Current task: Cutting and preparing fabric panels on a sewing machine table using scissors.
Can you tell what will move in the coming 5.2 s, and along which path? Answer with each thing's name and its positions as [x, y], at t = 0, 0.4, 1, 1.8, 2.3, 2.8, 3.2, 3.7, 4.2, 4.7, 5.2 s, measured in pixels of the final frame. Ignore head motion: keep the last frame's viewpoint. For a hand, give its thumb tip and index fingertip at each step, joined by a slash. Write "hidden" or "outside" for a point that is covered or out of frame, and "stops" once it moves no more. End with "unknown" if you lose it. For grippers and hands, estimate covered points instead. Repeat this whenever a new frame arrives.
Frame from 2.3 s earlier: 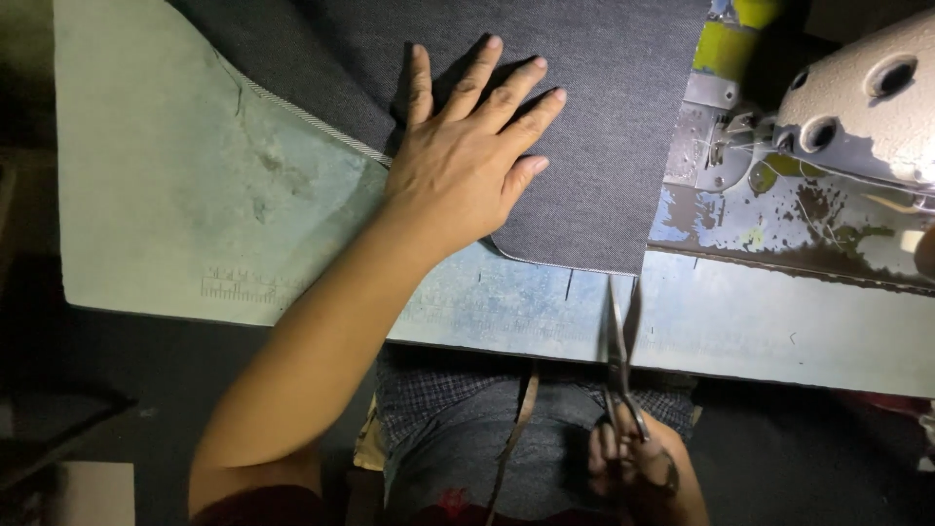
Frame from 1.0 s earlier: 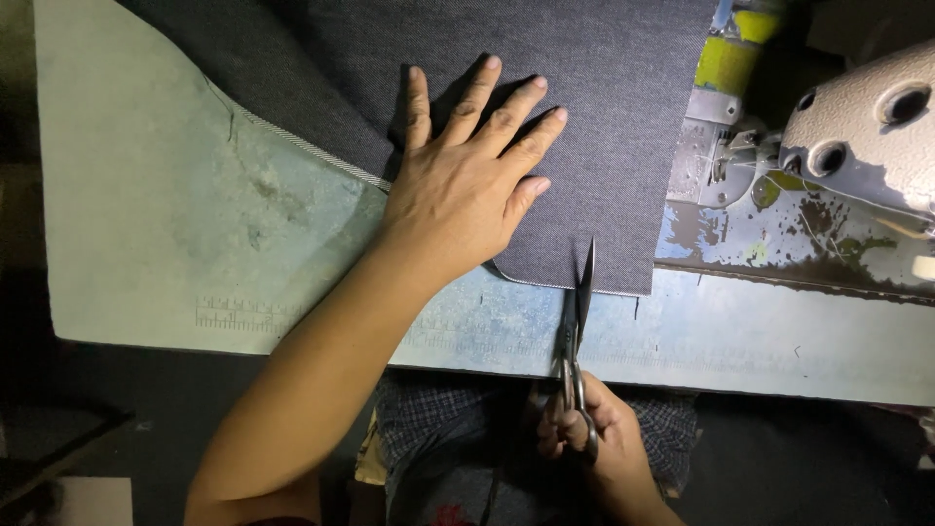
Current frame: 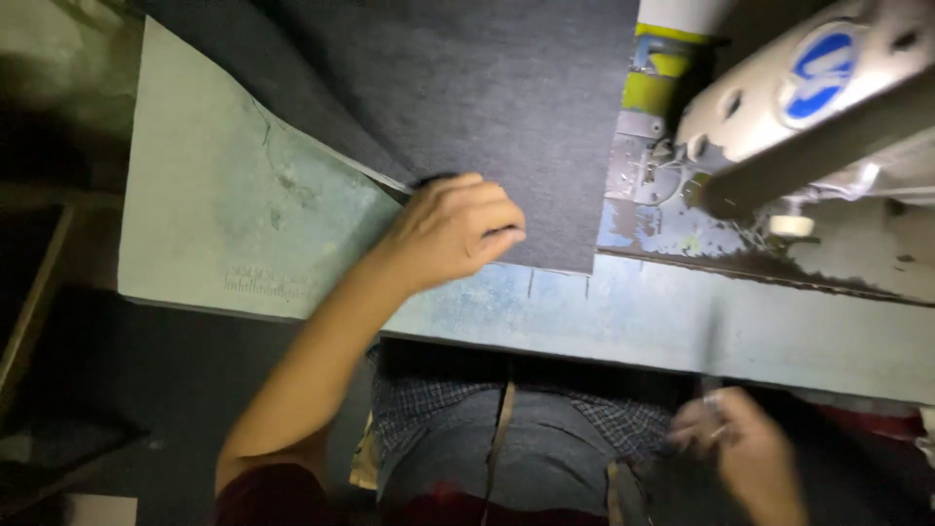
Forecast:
dark metal scissors: [711, 387] [882, 313] [877, 323] stops
dark denim panel: [453, 110] [449, 110] [432, 100] [223, 419] [323, 206] [319, 203] outside [172, 116] [375, 156] [376, 228] [339, 231]
dark denim panel: hidden hidden hidden hidden hidden [574, 208] [403, 195] [474, 351] [667, 406] [673, 434] [673, 434]
left hand: [522, 233]/[516, 229] [542, 264]/[538, 260] [433, 216]/[455, 216] outside [565, 256]/[526, 219] [545, 228]/[532, 224] [277, 110]/[286, 96] [421, 111]/[431, 114] [411, 193]/[366, 130] [511, 183]/[519, 135] [519, 101]/[522, 95]
right hand: [695, 410]/[688, 412] [838, 355]/[884, 366] [583, 274]/[571, 260] [692, 338]/[704, 310] [613, 149]/[590, 156] [626, 151]/[606, 148] [421, 307]/[444, 210] [511, 420]/[490, 409] [750, 501]/[749, 467] [588, 344]/[613, 345] [526, 363]/[516, 336]

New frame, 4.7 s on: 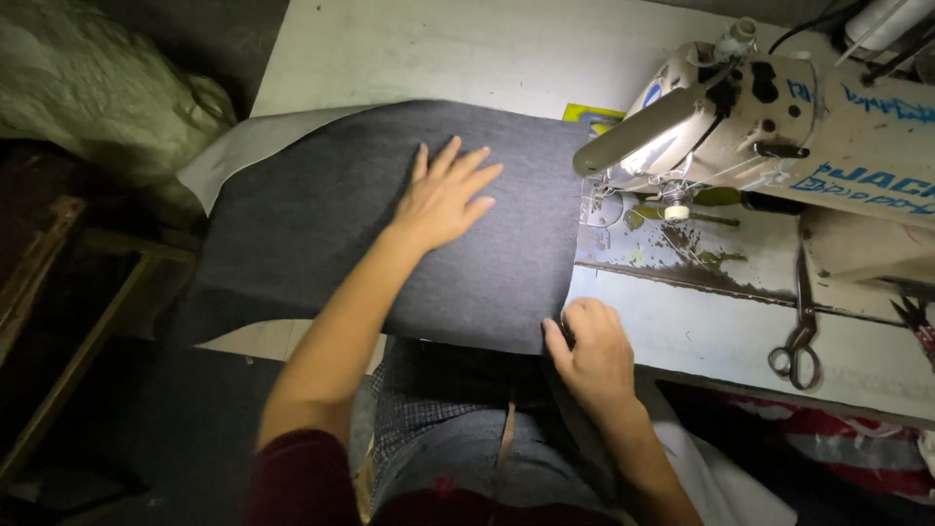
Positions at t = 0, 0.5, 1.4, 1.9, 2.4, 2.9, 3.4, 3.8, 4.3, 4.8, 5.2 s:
dark denim panel: [387, 234] [360, 228] [394, 230] [392, 238] [396, 226] [391, 232] [397, 244] [398, 239] [397, 239] [398, 240] [400, 229]
left hand: [487, 202]/[492, 169] [488, 142]/[496, 146] [569, 197]/[575, 165] [565, 209]/[562, 206] [563, 205]/[567, 165] [576, 265]/[586, 229] [588, 274]/[597, 221] [588, 271]/[597, 216] [586, 266]/[596, 211] [586, 267]/[596, 212] [588, 255]/[597, 208]
right hand: [548, 323]/[569, 326] [493, 327]/[485, 304] [549, 261]/[573, 225] [575, 260]/[569, 256] [575, 230]/[587, 221] [585, 227]/[595, 217] [621, 208]/[619, 209] [655, 219]/[654, 219] [612, 211]/[617, 219] [651, 216]/[653, 209] [657, 217]/[661, 227]

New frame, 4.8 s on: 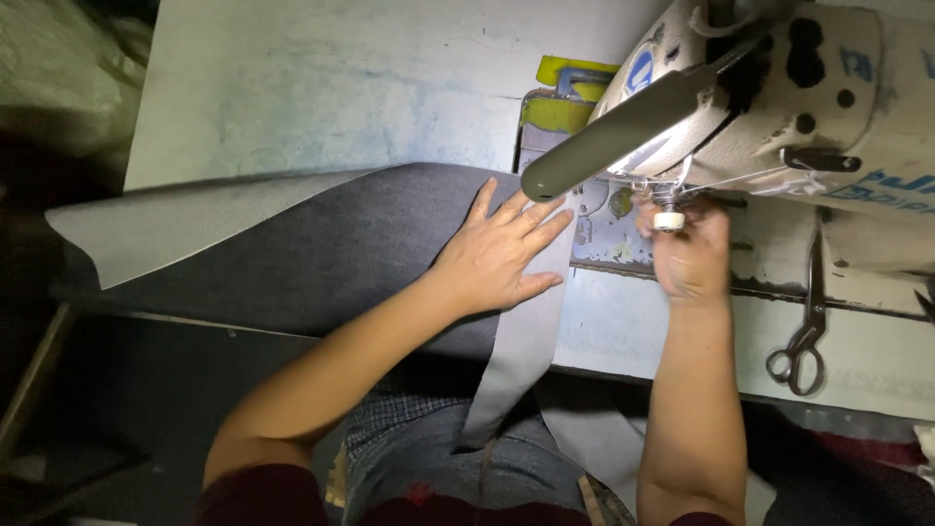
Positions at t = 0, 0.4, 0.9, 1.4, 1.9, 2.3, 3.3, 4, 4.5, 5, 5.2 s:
dark denim panel: [329, 256] [331, 242] [332, 247] [333, 280] [342, 292] [349, 293] [363, 283] [336, 262] [326, 234] [326, 198] [332, 201]
left hand: [558, 278]/[570, 212] [560, 265]/[572, 207] [555, 257]/[577, 223] [497, 332]/[514, 349] [512, 462]/[509, 450] [509, 455]/[506, 444] [526, 451]/[520, 446] [532, 307]/[553, 280] [534, 318]/[557, 254] [548, 250]/[564, 187] [549, 255]/[569, 232]
right hand: [638, 212]/[641, 206] [646, 210]/[650, 221] [576, 395]/[550, 402] [526, 403]/[526, 400] [525, 420]/[545, 391] [549, 425]/[556, 383] [543, 433]/[566, 394] [515, 446]/[507, 418] [511, 438]/[505, 413] [533, 371]/[529, 347] [536, 372]/[533, 340]

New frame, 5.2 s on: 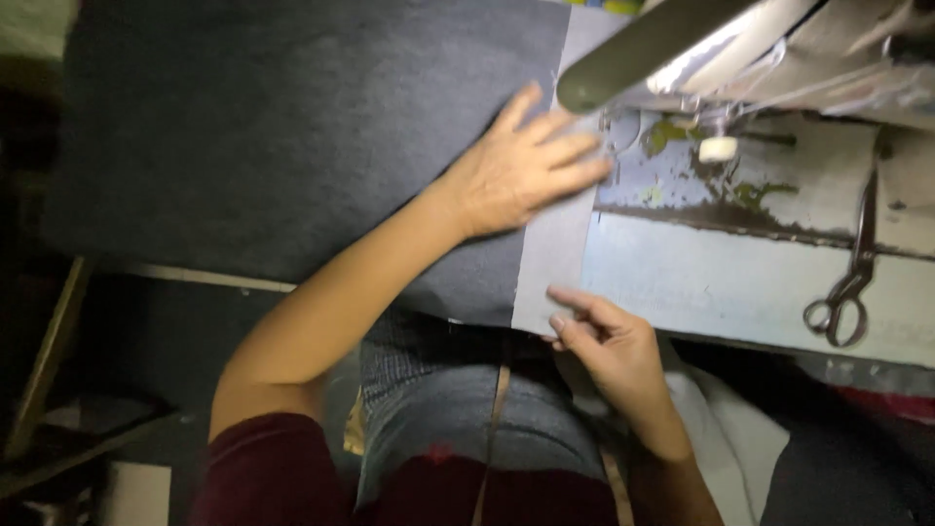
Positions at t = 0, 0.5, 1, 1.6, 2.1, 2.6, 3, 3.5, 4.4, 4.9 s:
dark denim panel: [336, 139] [362, 198] [375, 186] [380, 184] [353, 140] [320, 91] [326, 67] [335, 92] [320, 39] [360, 1]
dark denim panel: [730, 438] [730, 438] [730, 438] [730, 438] [730, 438] [730, 438] [730, 438] [730, 438] [730, 438] [700, 429]
left hand: [575, 198]/[598, 171] [539, 261]/[552, 262] [547, 332]/[545, 315] [563, 328]/[540, 316] [559, 251]/[593, 206] [568, 185]/[597, 128] [583, 145]/[600, 81] [546, 217]/[566, 223] [520, 64]/[567, 21] [523, 159]/[568, 145]
right hand: [558, 324]/[555, 290] [564, 315]/[593, 291] [579, 327]/[591, 310] [568, 325]/[577, 314] [565, 324]/[566, 306] [573, 248]/[570, 235] [581, 210]/[581, 199] [631, 233]/[592, 222] [657, 181]/[623, 167] [590, 404]/[586, 376]

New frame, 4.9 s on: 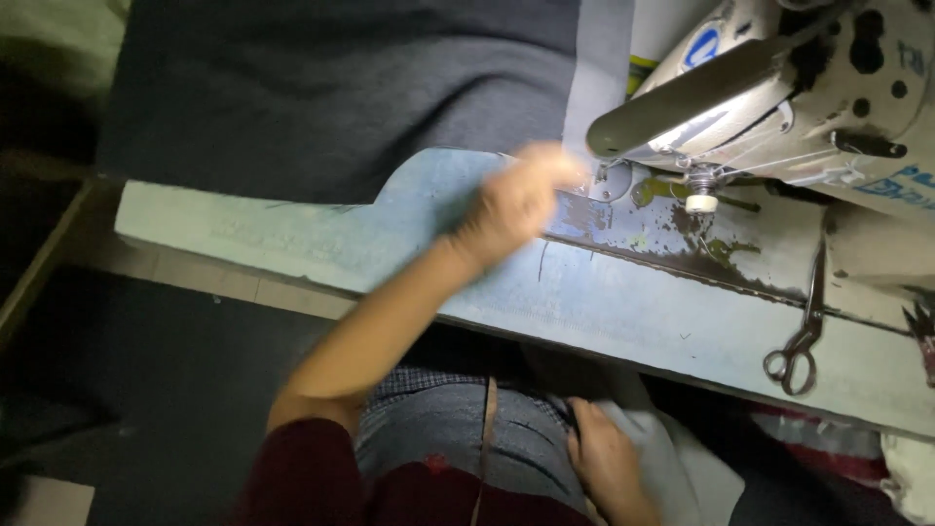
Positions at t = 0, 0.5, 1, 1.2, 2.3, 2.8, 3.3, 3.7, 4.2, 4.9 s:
dark denim panel: [672, 468] [561, 441] [413, 277] [400, 249] [402, 230] [390, 236] [374, 213] [375, 202] [378, 198] [367, 200]
left hand: [540, 194]/[583, 185] [542, 413]/[566, 383] [251, 60]/[296, 50] [355, 27]/[357, 3] [567, 248]/[597, 228] [575, 241]/[599, 232] [574, 226]/[576, 178] [586, 211]/[584, 197] [594, 210]/[576, 199] [580, 275]/[599, 216]
right hand: [570, 436]/[568, 408] [602, 425]/[595, 419] [653, 310]/[653, 283] [649, 258]/[668, 232] [555, 422]/[561, 393] [531, 440]/[538, 362] [573, 296]/[570, 272] [599, 243]/[606, 222] [604, 237]/[616, 216] [630, 222]/[603, 196]

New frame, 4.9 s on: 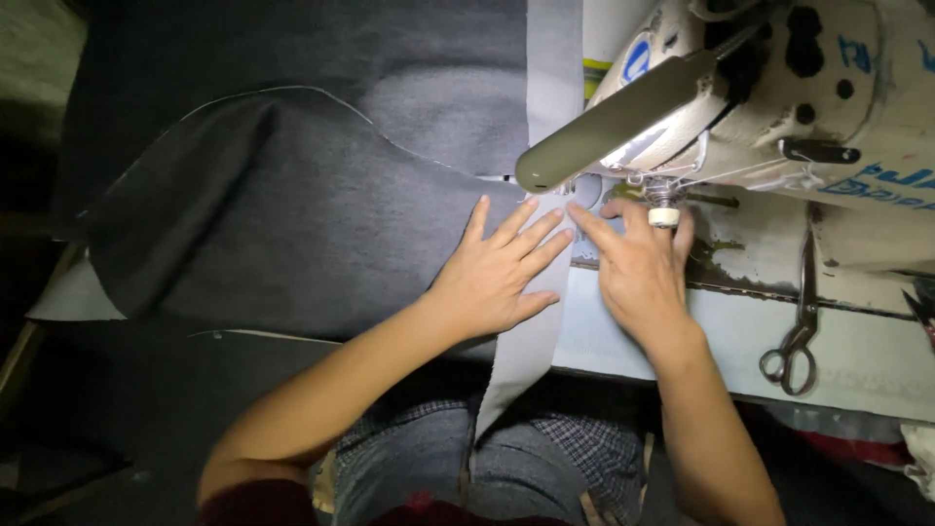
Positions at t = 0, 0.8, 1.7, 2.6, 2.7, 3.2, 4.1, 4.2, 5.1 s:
left hand: [557, 296]/[570, 233] [559, 283]/[571, 218] [563, 272]/[582, 221] [543, 304]/[573, 268] [544, 308]/[572, 272] [535, 306]/[561, 260] [506, 382]/[525, 363] [504, 420]/[523, 387] [544, 302]/[566, 254]
right hand: [603, 236]/[573, 211] [612, 220]/[575, 202] [512, 397]/[501, 393] [496, 453]/[485, 414] [518, 466]/[501, 450] [528, 455]/[498, 451] [541, 399]/[555, 373] [540, 400]/[555, 375] [540, 413]/[533, 391]

